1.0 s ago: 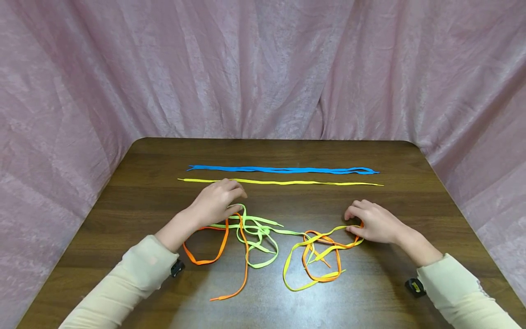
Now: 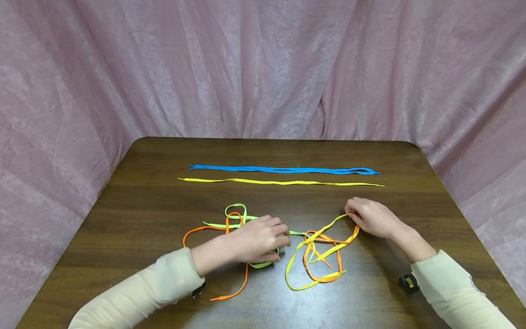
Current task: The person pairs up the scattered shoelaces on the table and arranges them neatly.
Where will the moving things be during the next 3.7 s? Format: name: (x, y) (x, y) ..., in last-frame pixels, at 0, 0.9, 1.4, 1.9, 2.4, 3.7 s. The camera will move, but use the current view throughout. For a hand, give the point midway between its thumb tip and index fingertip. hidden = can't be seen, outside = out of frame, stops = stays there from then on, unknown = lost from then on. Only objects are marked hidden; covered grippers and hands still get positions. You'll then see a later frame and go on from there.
yellow shoelace: (307, 241) (307, 241) (309, 236) (301, 223) (294, 211) (289, 199)
left hand: (280, 250) (287, 266) (287, 252) (276, 232) (258, 210) (210, 196)
right hand: (346, 215) (345, 214) (346, 213) (346, 214) (348, 213) (361, 205)

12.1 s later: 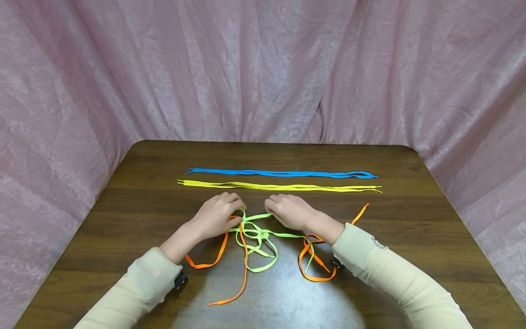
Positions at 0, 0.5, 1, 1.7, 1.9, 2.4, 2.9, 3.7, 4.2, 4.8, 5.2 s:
light green shoelace: (247, 232) (247, 232) (245, 231) (238, 231) (230, 229) (227, 213) (230, 208) (259, 206) (281, 205) (295, 204) (297, 202)
orange shoelace: (224, 246) (224, 246) (225, 245) (219, 245) (216, 245) (217, 245) (212, 243) (208, 243) (207, 243) (205, 242) (203, 240)
left hand: (241, 214) (252, 217) (249, 217) (233, 216) (229, 216) (222, 215) (212, 215) (203, 214) (200, 215) (199, 210) (193, 207)
right hand: (269, 211) (265, 203) (273, 202) (293, 196) (300, 196) (313, 192) (329, 190) (364, 195) (384, 197) (401, 198) (404, 198)

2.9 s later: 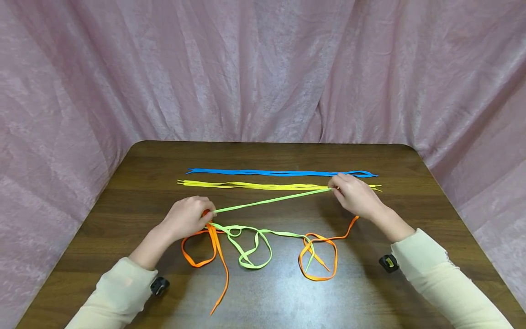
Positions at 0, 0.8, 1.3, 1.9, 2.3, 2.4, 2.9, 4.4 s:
light green shoelace: (230, 208) (259, 206) (281, 205) (295, 203) (297, 202) (297, 202) (297, 200) (279, 199)
orange shoelace: (213, 243) (209, 243) (208, 243) (206, 242) stops
left hand: (212, 215) (204, 214) (201, 215) (199, 210) (193, 207) (192, 207) (190, 203) (177, 193)
right hand: (329, 189) (364, 194) (384, 196) (400, 197) (403, 196) (404, 196) (406, 195) (378, 197)

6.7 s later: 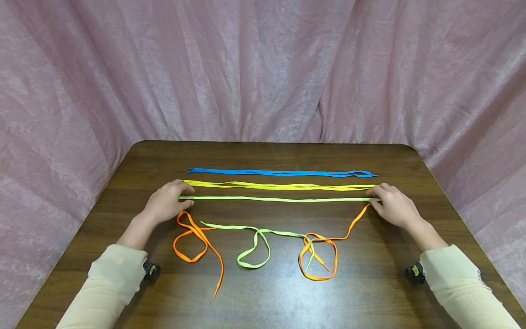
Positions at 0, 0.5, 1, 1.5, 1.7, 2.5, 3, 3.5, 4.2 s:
light green shoelace: (257, 249) (257, 249) (257, 249) (257, 249) (257, 249) (258, 248) (257, 248) (260, 245) (274, 236)
left hand: (192, 197) (218, 213) (225, 223) (222, 228) (222, 226) (224, 221) (212, 217) (198, 217) (190, 214)
right hand: (365, 198) (341, 202) (317, 214) (300, 224) (295, 229) (299, 237) (301, 230) (315, 220) (342, 208)

